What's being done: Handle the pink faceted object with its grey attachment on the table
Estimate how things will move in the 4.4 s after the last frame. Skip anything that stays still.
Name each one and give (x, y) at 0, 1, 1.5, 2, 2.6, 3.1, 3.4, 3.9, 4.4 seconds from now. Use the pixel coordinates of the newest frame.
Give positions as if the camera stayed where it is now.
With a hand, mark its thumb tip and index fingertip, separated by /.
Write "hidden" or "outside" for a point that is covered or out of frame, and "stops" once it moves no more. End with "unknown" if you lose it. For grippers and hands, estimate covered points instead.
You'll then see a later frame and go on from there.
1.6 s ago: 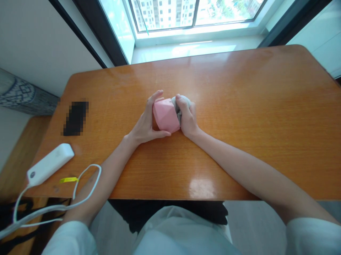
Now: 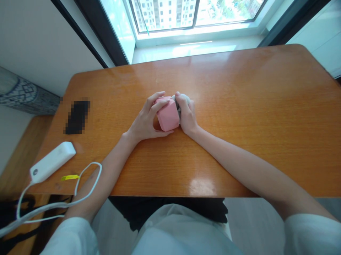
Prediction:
left hand: (171, 138)/(166, 101) (167, 126)/(163, 97) (172, 139)/(166, 101) (172, 140)/(169, 104) (171, 143)/(168, 104) (163, 125)/(162, 95) (173, 141)/(169, 106) (170, 142)/(165, 102) (156, 124)/(157, 96)
right hand: (177, 89)/(177, 110) (175, 92)/(177, 111) (177, 91)/(177, 111) (177, 89)/(178, 110) (178, 90)/(178, 110) (174, 92)/(177, 112) (175, 92)/(176, 111) (172, 94)/(175, 112) (170, 94)/(175, 115)

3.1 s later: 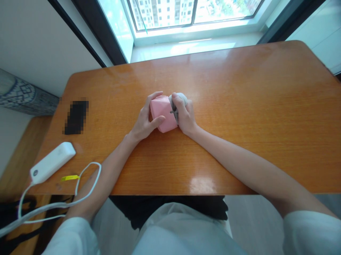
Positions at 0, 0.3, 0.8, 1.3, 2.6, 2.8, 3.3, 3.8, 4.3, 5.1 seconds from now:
left hand: (163, 124)/(161, 94) (173, 140)/(168, 105) (169, 141)/(164, 101) (155, 123)/(156, 95) (172, 135)/(167, 105) (160, 123)/(162, 100) (174, 141)/(169, 106) (171, 141)/(164, 101) (161, 123)/(162, 96) (167, 142)/(163, 99)

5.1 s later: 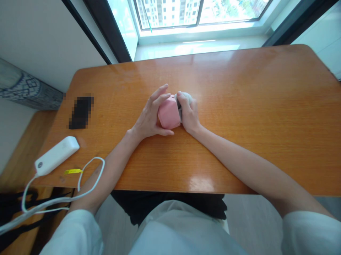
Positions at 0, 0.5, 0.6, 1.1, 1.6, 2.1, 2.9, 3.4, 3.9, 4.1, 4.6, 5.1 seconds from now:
left hand: (171, 139)/(169, 96) (167, 125)/(166, 93) (174, 137)/(172, 99) (161, 117)/(165, 93) (167, 124)/(166, 98) (175, 135)/(172, 100) (160, 118)/(166, 95) (169, 128)/(169, 100) (176, 132)/(173, 101) (163, 114)/(168, 98) (173, 129)/(169, 100) (177, 135)/(173, 101)

